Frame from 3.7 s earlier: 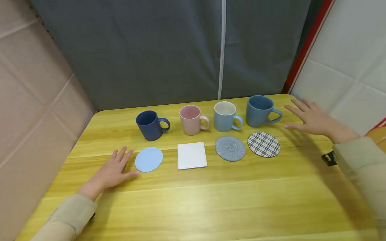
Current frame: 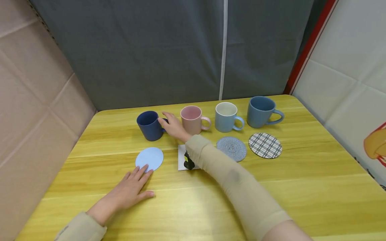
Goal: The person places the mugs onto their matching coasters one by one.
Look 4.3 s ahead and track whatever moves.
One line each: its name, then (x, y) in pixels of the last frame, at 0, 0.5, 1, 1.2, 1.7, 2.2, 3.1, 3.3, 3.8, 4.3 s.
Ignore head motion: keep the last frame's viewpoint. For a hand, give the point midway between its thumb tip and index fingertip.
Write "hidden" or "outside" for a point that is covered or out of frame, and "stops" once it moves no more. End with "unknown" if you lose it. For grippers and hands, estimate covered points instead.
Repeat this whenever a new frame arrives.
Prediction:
dark navy mug: (150, 126) (150, 126) (149, 126) (149, 126) (150, 124) (151, 126) (150, 127) (148, 129) (149, 134) (149, 138)
right hand: (159, 115) (160, 117) (159, 123) (159, 126) (158, 128) (159, 129) (160, 130) (159, 132) (161, 138) (161, 141)

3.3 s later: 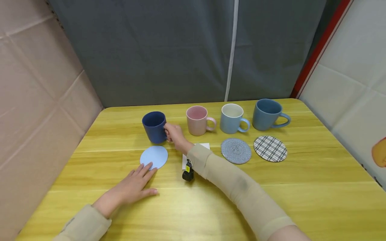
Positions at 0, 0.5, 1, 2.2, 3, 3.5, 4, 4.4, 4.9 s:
dark navy mug: (155, 127) (156, 133) (155, 136) (151, 144) (150, 147) stops
right hand: (165, 131) (167, 137) (167, 140) (164, 147) (163, 149) (162, 150) (162, 150) (161, 145) (186, 110)

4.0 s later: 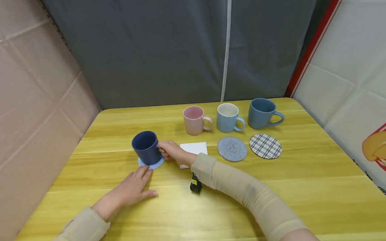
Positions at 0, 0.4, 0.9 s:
right hand: (160, 150) (159, 145) (183, 110)

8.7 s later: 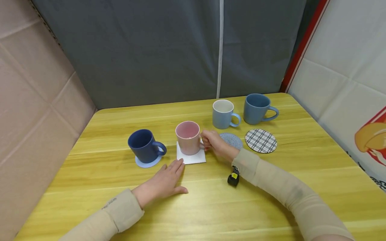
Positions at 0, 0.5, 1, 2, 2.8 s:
right hand: (205, 139) (204, 141) (205, 143) (204, 138) (234, 112)

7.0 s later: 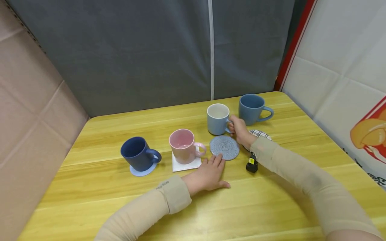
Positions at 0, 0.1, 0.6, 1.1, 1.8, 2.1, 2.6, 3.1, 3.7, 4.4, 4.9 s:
light blue mug with white interior: (218, 119) (218, 120) (220, 123) (220, 125) (221, 128) (222, 130) (222, 132) (224, 134) (224, 135) stops
right hand: (232, 123) (233, 124) (235, 126) (235, 129) (238, 132) (238, 133) (240, 136) (242, 138) (243, 140) stops

